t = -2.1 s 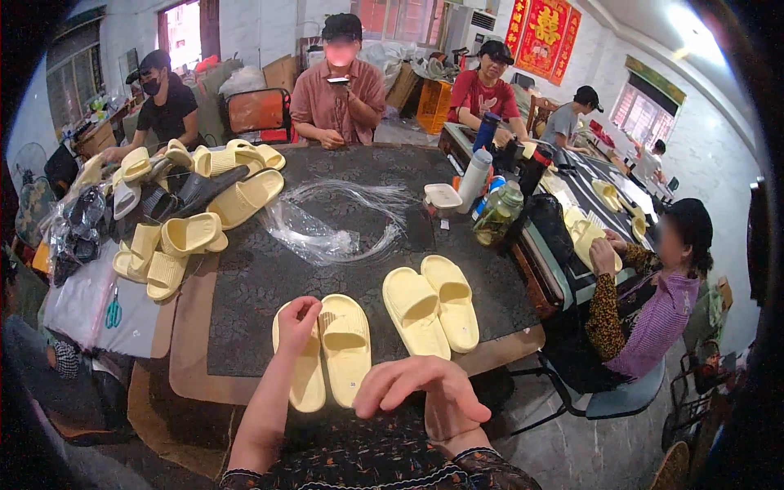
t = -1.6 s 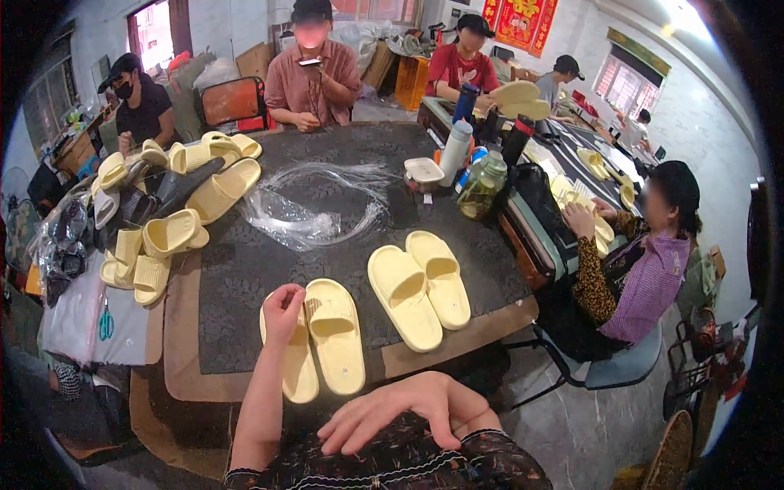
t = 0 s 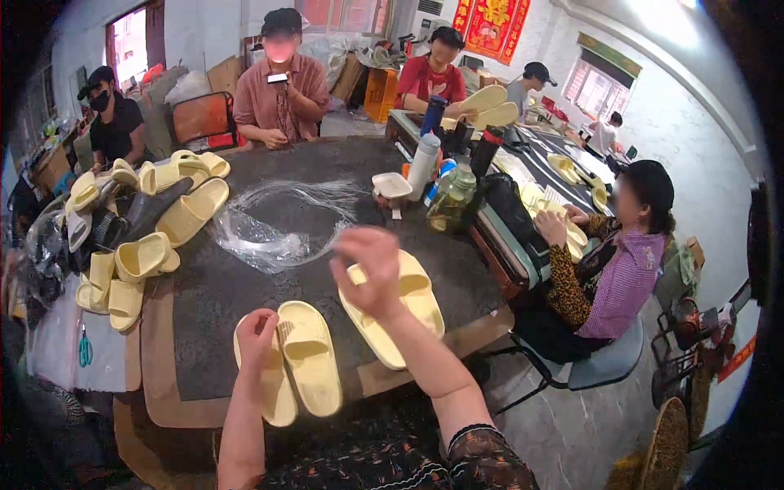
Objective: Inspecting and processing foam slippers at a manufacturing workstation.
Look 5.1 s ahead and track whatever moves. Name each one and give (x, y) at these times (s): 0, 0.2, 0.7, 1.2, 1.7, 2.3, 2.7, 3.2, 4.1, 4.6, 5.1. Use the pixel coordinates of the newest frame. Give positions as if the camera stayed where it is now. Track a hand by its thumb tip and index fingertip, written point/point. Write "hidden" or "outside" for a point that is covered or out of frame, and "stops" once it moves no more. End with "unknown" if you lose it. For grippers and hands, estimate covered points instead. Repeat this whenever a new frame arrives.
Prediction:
right hand: (338, 259)/(341, 245) (291, 299)/(291, 288) (292, 308)/(290, 295) (302, 302)/(307, 291) (275, 313)/(280, 299) (283, 305)/(285, 307) (279, 310)/(280, 311) (276, 317)/(278, 318) (278, 316)/(278, 316) (278, 314)/(279, 313) (291, 323)/(293, 319)

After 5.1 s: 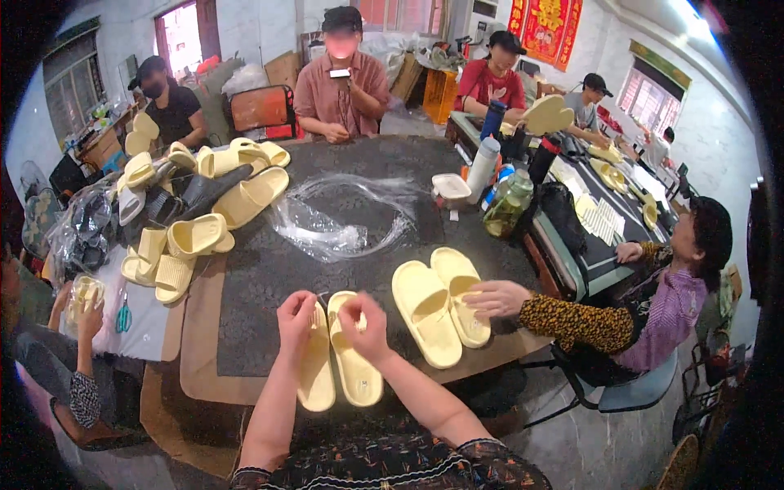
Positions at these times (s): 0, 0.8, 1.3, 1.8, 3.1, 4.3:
yellow foam slipper: (315, 359) (313, 353) (314, 355) (394, 300) (483, 286) (483, 286)
yellow foam slipper: (355, 352) (360, 340) (359, 344) (437, 301) (513, 292) (513, 292)
yellow foam slipper: (197, 234) (197, 234) (197, 234) (197, 234) (201, 234) (183, 251)
left hand: (311, 300)/(314, 300) outside outside outside (207, 254)/(200, 236) (171, 251)/(154, 238)
right hand: (342, 311)/(344, 308) (324, 349)/(350, 345) (325, 347)/(350, 344) (416, 319)/(436, 319) (680, 383)/(695, 382) (498, 452)/(523, 471)

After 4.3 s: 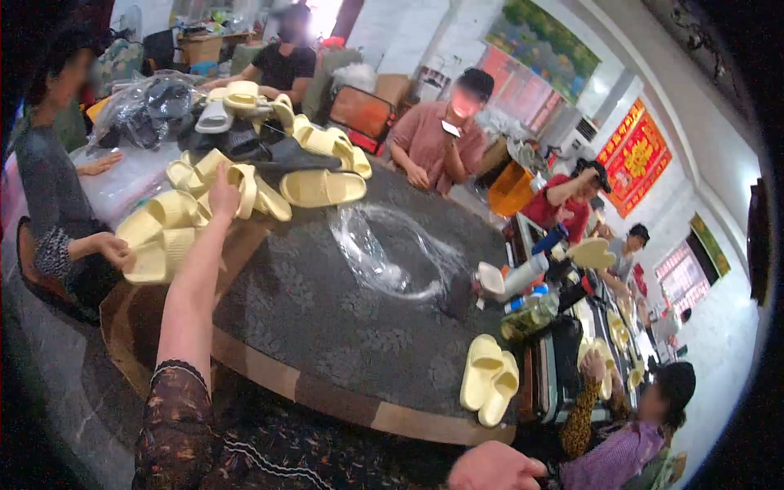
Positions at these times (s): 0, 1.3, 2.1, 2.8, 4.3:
yellow foam slipper: (241, 190) (354, 373) (358, 376) (362, 374) (376, 379)
yellow foam slipper: hidden (299, 324) (340, 321) (324, 341) (333, 366)
left hand: (231, 183)/(224, 161) (319, 335)/(310, 305) (308, 351)/(329, 363) (321, 337)/(323, 314) (359, 339)/(360, 333)
right hand: outside (371, 377)/(389, 357) (376, 372)/(380, 361) (384, 373)/(392, 357) (377, 340)/(378, 337)

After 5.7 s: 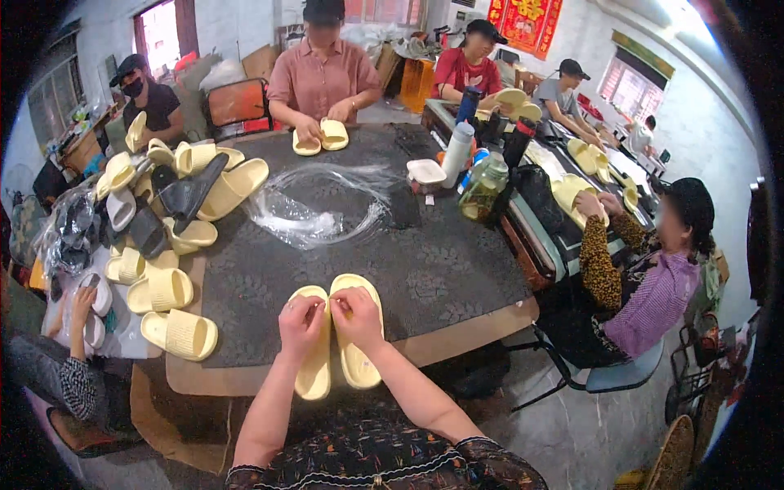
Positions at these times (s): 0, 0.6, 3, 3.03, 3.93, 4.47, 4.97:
yellow foam slipper: (358, 332) (358, 332) (365, 332) (369, 332) (500, 260) (495, 269) (495, 269)
yellow foam slipper: (310, 343) (310, 343) (328, 355) (332, 356) (471, 270) stops
yellow foam slipper: (160, 292) (160, 292) (160, 292) (160, 292) (173, 293) (271, 345) (299, 349)
yellow foam slipper: (179, 333) (179, 333) (179, 333) (179, 333) (194, 333) (316, 327) (338, 318)
left hand: (321, 304)/(318, 302) (327, 306)/(324, 302) (320, 304)/(321, 304) (325, 308)/(327, 308) (175, 319)/(165, 309) (304, 350)/(286, 345) (288, 314)/(283, 300)
right hand: (335, 299)/(337, 296) (338, 301)/(341, 298) (341, 343)/(360, 337) (344, 341)/(361, 336) (486, 259)/(500, 253) (345, 336)/(351, 306) (365, 319)/(356, 297)

